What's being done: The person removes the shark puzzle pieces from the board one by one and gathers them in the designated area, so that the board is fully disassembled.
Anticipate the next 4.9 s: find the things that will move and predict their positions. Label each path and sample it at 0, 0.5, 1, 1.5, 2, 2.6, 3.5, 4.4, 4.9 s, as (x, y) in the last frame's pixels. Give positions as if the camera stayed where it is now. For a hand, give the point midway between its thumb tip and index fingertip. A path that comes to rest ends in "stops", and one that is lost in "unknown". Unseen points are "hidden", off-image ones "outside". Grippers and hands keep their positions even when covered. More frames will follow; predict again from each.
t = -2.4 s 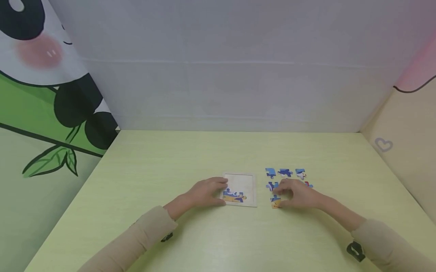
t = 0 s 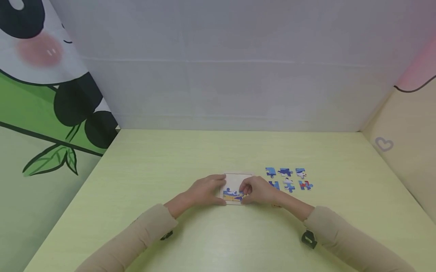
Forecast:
blue and yellow edge puzzle piece: (238, 196) (238, 196) (238, 196) (238, 196) (237, 196) (241, 195) (290, 194) (294, 201) (294, 202)
right hand: (235, 197) (235, 197) (234, 196) (234, 197) (234, 196) (238, 195) (286, 194) (290, 200) (289, 198)

